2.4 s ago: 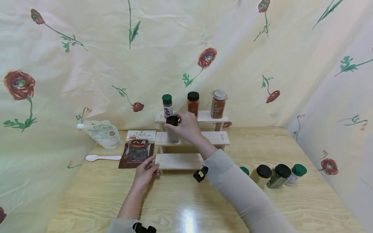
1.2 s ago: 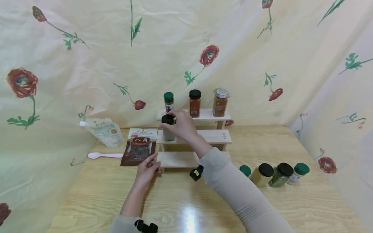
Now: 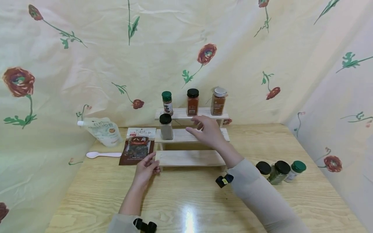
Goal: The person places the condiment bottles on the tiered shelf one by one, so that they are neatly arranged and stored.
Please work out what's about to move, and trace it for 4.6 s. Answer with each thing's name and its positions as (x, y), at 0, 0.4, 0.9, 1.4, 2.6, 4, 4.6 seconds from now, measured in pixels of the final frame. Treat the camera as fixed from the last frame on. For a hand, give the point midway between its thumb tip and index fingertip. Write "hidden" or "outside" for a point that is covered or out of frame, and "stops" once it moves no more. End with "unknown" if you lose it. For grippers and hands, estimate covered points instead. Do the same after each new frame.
small green-capped spice bottle: (242, 172) (242, 172) (242, 172) (242, 172) (233, 149) (196, 126) (194, 127)
right hand: (194, 125) (214, 134) (236, 149) (242, 164) (240, 144) (201, 120) (199, 120)

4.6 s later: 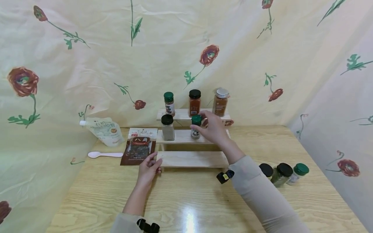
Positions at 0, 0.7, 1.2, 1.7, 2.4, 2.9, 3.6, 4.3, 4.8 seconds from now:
black-lidded jar of yellow powder: (266, 171) (266, 171) (266, 171) (266, 171) (266, 171) (266, 171) (263, 174) (259, 169) (257, 157)
right hand: (200, 121) (224, 129) (241, 138) (253, 142) (266, 153) (266, 164) (267, 173) (265, 165) (263, 152)

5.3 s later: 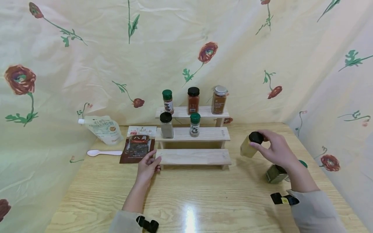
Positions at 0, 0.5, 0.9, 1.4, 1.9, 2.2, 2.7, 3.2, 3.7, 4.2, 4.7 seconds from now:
black-lidded jar of yellow powder: (251, 145) (245, 136) (241, 131) (230, 127) (222, 125) stops
right hand: (258, 139) (252, 131) (248, 125) (235, 121) (227, 120) (225, 119) (238, 124) (258, 138) (273, 147) (283, 153) (284, 163)

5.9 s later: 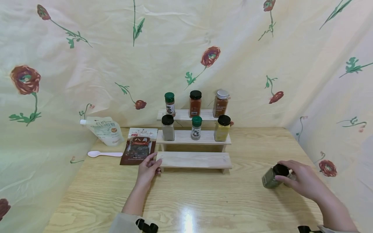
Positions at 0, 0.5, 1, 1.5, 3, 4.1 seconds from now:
black-lidded jar of green herbs: (274, 177) (269, 167) (260, 156) (248, 154) (210, 153) (187, 152)
right hand: (282, 170) (277, 162) (269, 151) (256, 148) (214, 146) (189, 145)

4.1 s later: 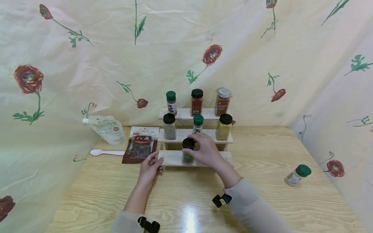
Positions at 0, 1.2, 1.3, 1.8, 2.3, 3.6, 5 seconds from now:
green-capped bottle with white label: (298, 175) (298, 175) (298, 175) (298, 175) (298, 175) (298, 175) (287, 169)
right hand: (191, 144) (200, 148) (202, 149) (214, 153) (232, 156) (290, 157) (292, 164)

